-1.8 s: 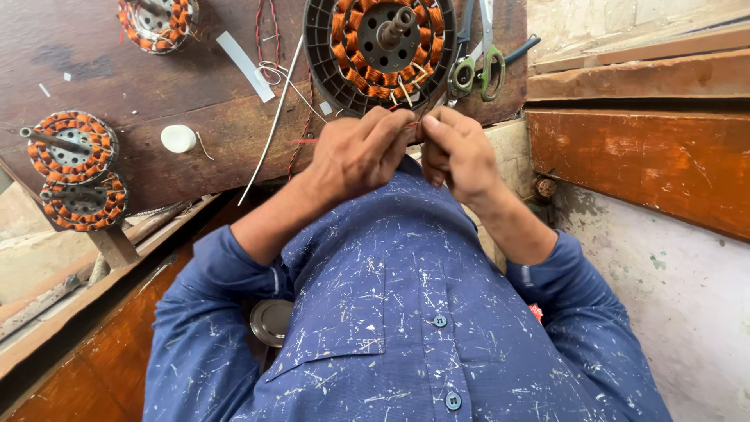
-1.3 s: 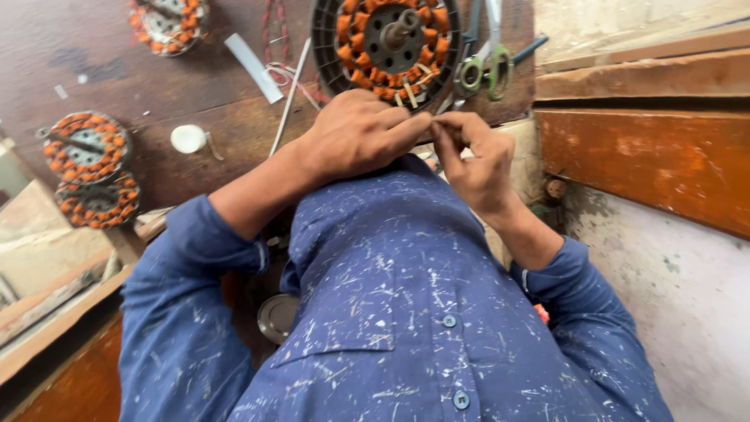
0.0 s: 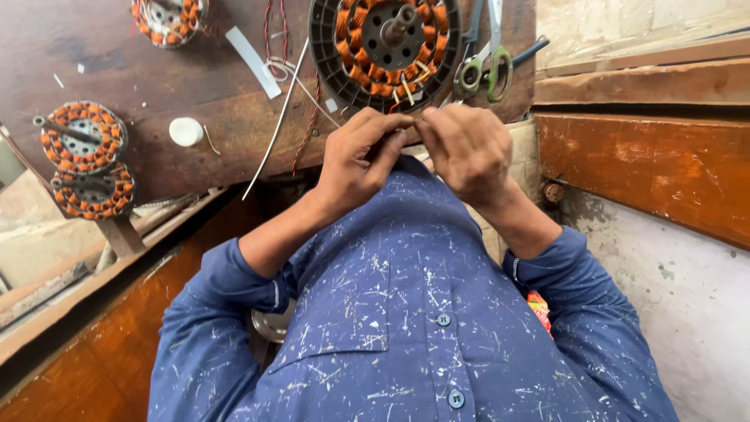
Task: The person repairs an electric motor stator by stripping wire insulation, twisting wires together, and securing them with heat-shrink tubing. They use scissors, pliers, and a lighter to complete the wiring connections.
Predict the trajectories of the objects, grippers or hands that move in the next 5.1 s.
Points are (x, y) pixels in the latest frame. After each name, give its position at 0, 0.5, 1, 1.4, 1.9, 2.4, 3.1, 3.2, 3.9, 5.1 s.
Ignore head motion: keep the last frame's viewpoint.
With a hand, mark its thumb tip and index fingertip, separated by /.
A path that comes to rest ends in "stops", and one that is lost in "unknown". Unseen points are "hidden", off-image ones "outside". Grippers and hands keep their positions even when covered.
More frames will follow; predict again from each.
green-handled scissors: (491, 56) (491, 56) (491, 56) (491, 56) (491, 56) (491, 56) (491, 41) (488, 39) (289, 256) (254, 243)
long white sleeving tube: (281, 120) (281, 120) (281, 120) (281, 120) (281, 120) (281, 120) (281, 120) (264, 74) (63, 296) (129, 190)
red lead wires: (398, 109) (398, 106) (399, 125) (343, 121) (349, 108) (348, 109) (324, 127) stops
left hand: (402, 137)/(405, 120) (398, 131)/(407, 117) (382, 151)/(401, 136) (256, 120)/(259, 120) (252, 122)/(252, 100) (274, 113)/(275, 118) (259, 183)/(222, 180) (261, 185)/(238, 182) (190, 198)/(180, 192) (168, 202)/(171, 197)
right hand: (425, 126)/(436, 113) (419, 129)/(429, 116) (423, 126)/(428, 118) (416, 124)/(411, 120) (419, 115)/(427, 98) (429, 101)/(421, 106) (479, 75)/(511, 42) (474, 68)/(507, 39) (324, 273)/(298, 239) (279, 259)/(265, 230)

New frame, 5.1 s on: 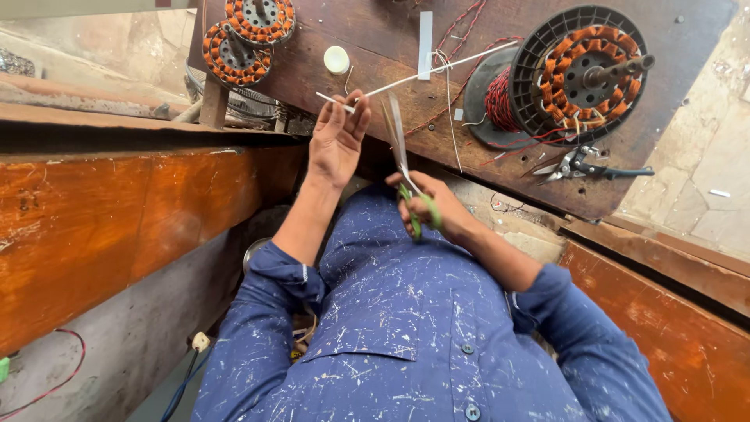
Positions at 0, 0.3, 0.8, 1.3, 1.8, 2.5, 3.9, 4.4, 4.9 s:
green-handled scissors: (407, 178) (426, 156) (421, 147) (401, 161) (428, 156) (425, 156) (435, 102) stops
long white sleeving tube: (434, 69) (435, 84) (416, 85) (425, 101) (420, 82) (402, 94) (460, 74) stops
red lead wires: (537, 141) (537, 141) (537, 141) (537, 141) (537, 141) (537, 141) (537, 141) (537, 141) (615, 211)
short white sleeve pieces: (334, 102) (371, 127) (381, 137) (360, 153) (354, 108) (385, 126) (477, 138) (523, 171) (719, 247)
left hand: (339, 107)/(345, 105) (371, 125)/(375, 130) (379, 135)/(383, 138) (366, 148)/(377, 140) (356, 118)/(358, 119) (380, 129)/(385, 130) (464, 148)/(465, 98) (501, 150)/(508, 146) (603, 212)/(626, 202)
right hand: (402, 205)/(388, 179) (404, 188)/(425, 156) (401, 184)/(424, 154) (398, 194)/(393, 170) (422, 177)/(418, 171) (411, 184)/(423, 161) (467, 148)/(459, 134) (518, 175)/(511, 176) (707, 249)/(698, 229)

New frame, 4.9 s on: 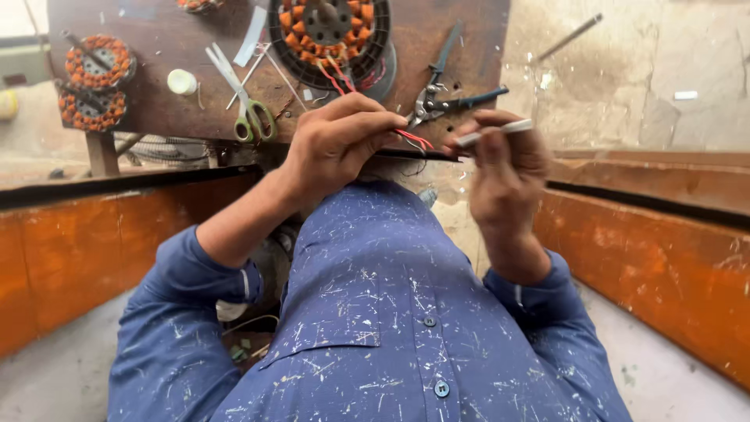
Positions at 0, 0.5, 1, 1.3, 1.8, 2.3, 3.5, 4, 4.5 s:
red lead wires: (404, 136) (428, 150) (424, 149) (420, 155) (416, 140) (412, 139) (349, 95) stops
short white sleeve pieces: (495, 131) (488, 159) (473, 161) (465, 139) (474, 148) (457, 133) (444, 122) (433, 103) (437, 109)
left hand: (388, 141)/(396, 123) (412, 156)/(418, 139) (400, 152)/(407, 138) (394, 157)/(401, 147) (388, 140)/(391, 131) (389, 142)/(390, 128) (389, 129)/(394, 122) (384, 124)/(390, 123) (388, 132)/(394, 128)
right hand: (485, 137)/(472, 123) (489, 159)/(489, 142) (467, 159)/(472, 143) (452, 137)/(450, 130) (490, 150)/(491, 132) (445, 129)/(452, 118) (441, 138)/(442, 120) (443, 123)/(441, 105) (440, 117)/(435, 108)

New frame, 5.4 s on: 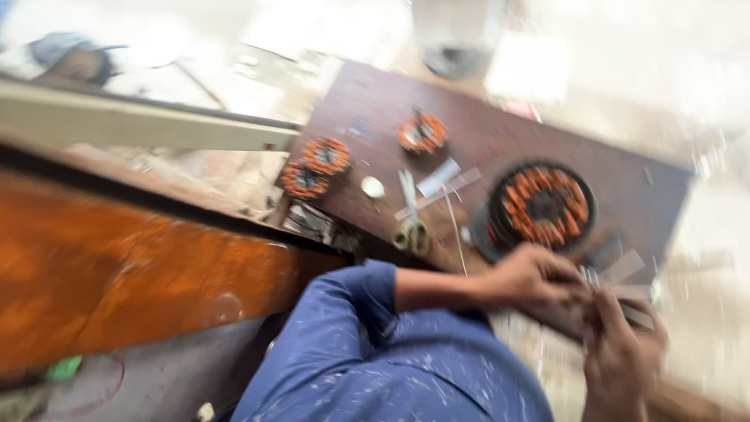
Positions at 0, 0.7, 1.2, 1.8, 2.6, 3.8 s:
short white sleeve pieces: (619, 281) (606, 284) (616, 307) (629, 307) (631, 298) (614, 283)
left hand: (580, 297)/(585, 286) (568, 305)/(571, 297) (577, 318)/(581, 309) (580, 313)/(587, 305) (580, 305)/(588, 298) (576, 292)/(579, 290)
right hand: (600, 311)/(597, 291) (590, 292)/(591, 287) (613, 300)/(617, 297) (632, 310)/(623, 318) (618, 293)/(614, 296) (593, 290)/(596, 290)

